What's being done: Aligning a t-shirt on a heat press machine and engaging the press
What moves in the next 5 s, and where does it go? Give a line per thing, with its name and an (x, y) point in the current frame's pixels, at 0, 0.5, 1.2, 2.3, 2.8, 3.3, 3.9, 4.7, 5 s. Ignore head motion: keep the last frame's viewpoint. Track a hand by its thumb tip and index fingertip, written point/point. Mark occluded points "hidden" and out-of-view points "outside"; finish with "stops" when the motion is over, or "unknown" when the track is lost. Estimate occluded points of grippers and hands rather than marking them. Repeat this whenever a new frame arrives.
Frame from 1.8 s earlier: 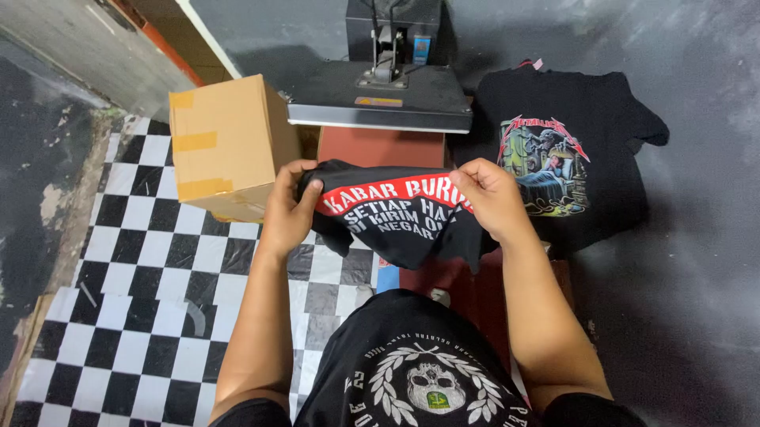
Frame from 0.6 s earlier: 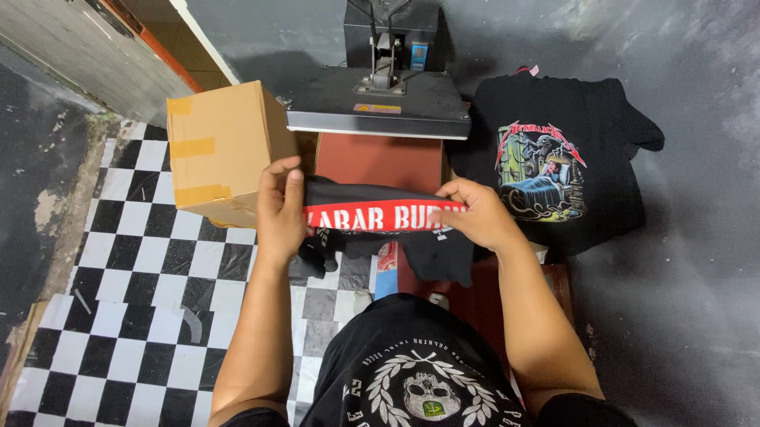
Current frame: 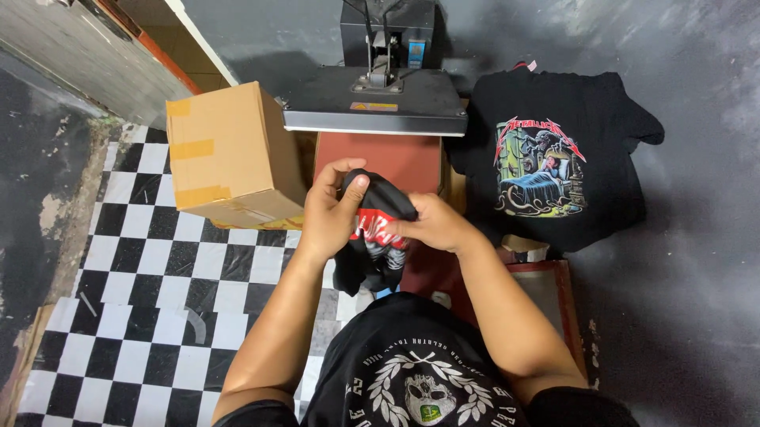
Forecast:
black t-shirt with red and white KABAR BURUK print: (375, 232) (392, 231) (393, 229) (390, 226) (389, 228) (380, 221) (371, 218) (364, 215) (366, 214)
left hand: (364, 180)/(361, 163) (370, 213)/(363, 217) (358, 195)/(361, 201) (357, 190)/(362, 197) (358, 191)/(367, 195) (328, 169)/(337, 172) (306, 170)/(310, 163) (283, 178)/(285, 169) (284, 180)/(284, 174)
right hand: (383, 230)/(383, 213) (404, 204)/(406, 198) (412, 200)/(421, 195) (398, 206)/(412, 207) (397, 205)/(409, 206) (413, 240)/(424, 224) (411, 233)/(417, 200) (426, 217)/(433, 178) (431, 196)/(437, 168)

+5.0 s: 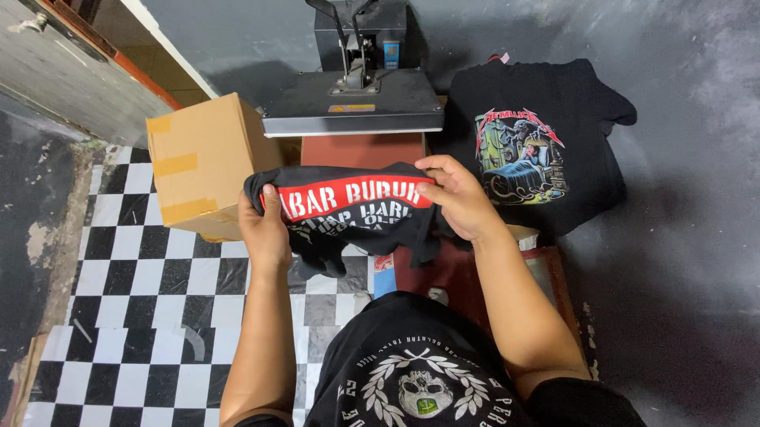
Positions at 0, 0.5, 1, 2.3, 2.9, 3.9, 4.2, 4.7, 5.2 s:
left hand: (269, 186)/(268, 181) (269, 186)/(268, 182) (266, 187)/(267, 185) (264, 189)/(264, 185) (262, 189)/(264, 188) (264, 191)/(264, 187) (249, 192)/(250, 188) (244, 188)/(245, 184) (260, 185)/(257, 181)
right hand: (414, 190)/(417, 163) (421, 201)/(423, 171) (418, 191)/(426, 196) (410, 214)/(427, 202) (409, 177)/(414, 187) (420, 195)/(423, 174) (422, 202)/(424, 180) (421, 205)/(419, 181) (433, 179)/(434, 160)

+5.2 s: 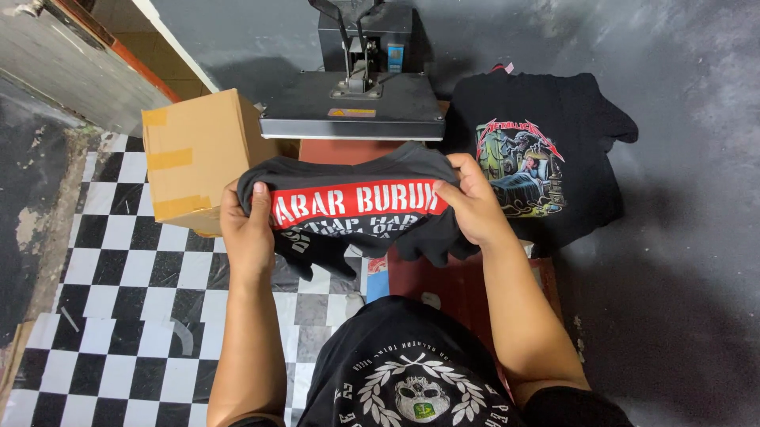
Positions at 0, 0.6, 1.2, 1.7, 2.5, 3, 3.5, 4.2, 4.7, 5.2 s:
black t-shirt with red and white KABAR BURUK print: (354, 210) (352, 217) (400, 231) (379, 212) (379, 237) (380, 241) (382, 242) stops
left hand: (259, 184)/(256, 180) (273, 189)/(249, 176) (361, 211)/(364, 217) (364, 211)/(365, 212) (360, 208)/(361, 214) (379, 218)/(375, 216) (378, 226)/(375, 221) (380, 229)/(376, 226) (381, 226)/(378, 224) (381, 219)/(382, 218)
right hand: (435, 185)/(438, 165) (415, 191)/(417, 168) (402, 182)/(405, 166) (404, 184)/(411, 168) (392, 198)/(385, 206) (395, 205)/(392, 211) (395, 209)/(391, 215) (396, 212)/(392, 217) (396, 210)/(393, 216) (406, 202)/(403, 215)

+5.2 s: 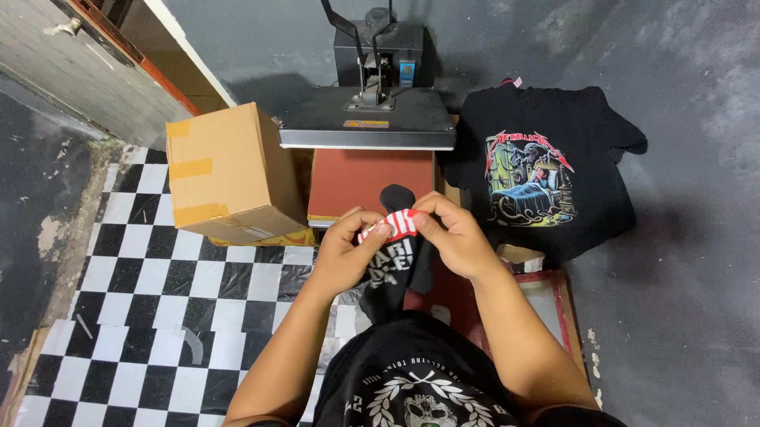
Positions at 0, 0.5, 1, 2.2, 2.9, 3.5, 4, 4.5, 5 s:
black t-shirt with red and white KABAR BURUK print: (393, 249) (403, 244) (403, 249) (408, 243) (411, 239) (397, 243) (386, 239) (397, 255) (401, 259)
left hand: (388, 229)/(389, 229) (376, 215)/(377, 231) (375, 218)/(374, 236) (383, 232)/(373, 234) (381, 235)/(375, 227) (374, 236)/(363, 234) (370, 243)/(359, 255) (385, 263)/(369, 262) (400, 260)/(396, 250)
right hand: (413, 213)/(409, 226) (433, 202)/(426, 215) (436, 206)/(432, 219) (449, 198)/(445, 205) (452, 200)/(448, 208) (416, 234)/(417, 221) (381, 262)/(401, 187) (401, 238)/(401, 218) (427, 242)/(420, 225)

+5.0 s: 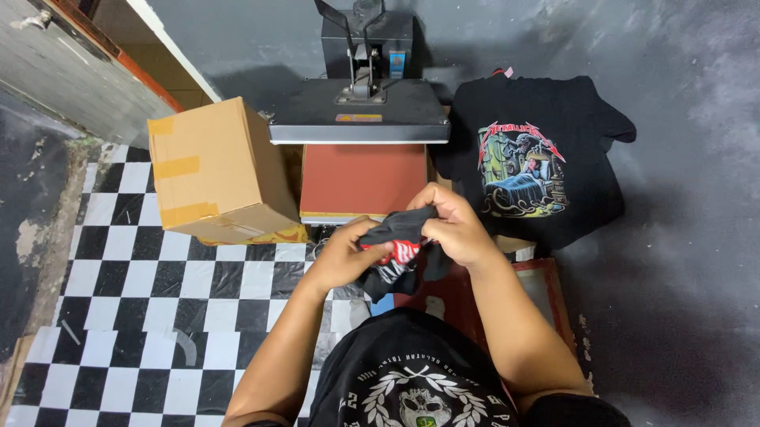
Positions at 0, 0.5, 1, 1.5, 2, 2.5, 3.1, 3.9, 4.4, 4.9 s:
black t-shirt with red and white KABAR BURUK print: (398, 249) (395, 249) (392, 245) (384, 251) (388, 256) (389, 258) (388, 259) (382, 259) (383, 252) (376, 250)
left hand: (396, 250)/(392, 240) (370, 238)/(362, 233) (374, 226)/(374, 231) (377, 226)/(379, 231) (378, 229)/(380, 229) (381, 231)/(383, 230) (375, 243)/(369, 237) (372, 237)/(366, 231) (366, 239)/(359, 232) (368, 239)/(352, 205)
right hand: (423, 231)/(416, 214) (406, 236)/(402, 219) (408, 229)/(405, 224) (394, 234)/(387, 224) (392, 234)/(388, 230) (395, 236)/(391, 234) (392, 232)/(391, 226) (390, 234)/(388, 233) (393, 216)/(387, 218) (381, 219)/(377, 219)

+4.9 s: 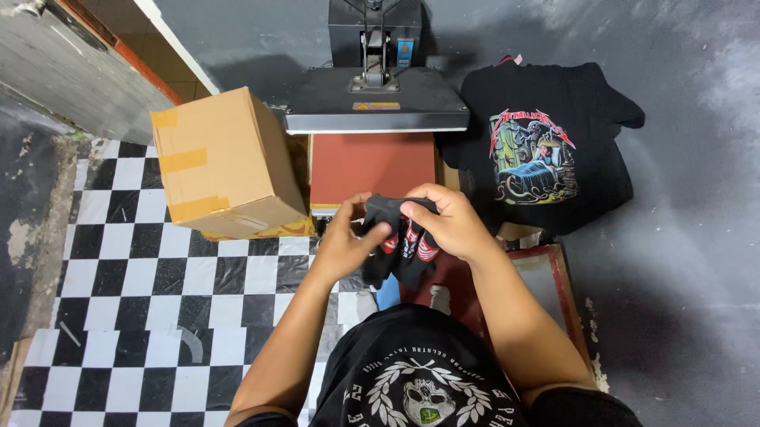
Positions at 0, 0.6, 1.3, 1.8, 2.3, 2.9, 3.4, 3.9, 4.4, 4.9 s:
black t-shirt with red and white KABAR BURUK print: (398, 238) (393, 232) (358, 222) (391, 233) (414, 253) (422, 238) (400, 234) (396, 236) (360, 236) (357, 233)
left hand: (389, 228)/(371, 194) (380, 213)/(374, 206) (335, 199)/(336, 199) (367, 223)/(367, 212) (364, 237)/(352, 219) (369, 237)/(364, 245) (341, 200)/(336, 206) (341, 196)/(366, 202) (327, 180)/(364, 186) (297, 171)/(309, 177)
right hand: (404, 206)/(400, 207) (394, 206)/(393, 199) (380, 229)/(379, 203) (410, 226)/(411, 200) (457, 217)/(455, 200) (484, 189)/(483, 190) (465, 194)/(468, 196) (466, 189)/(481, 175) (385, 247)/(390, 217) (393, 227)/(390, 222)

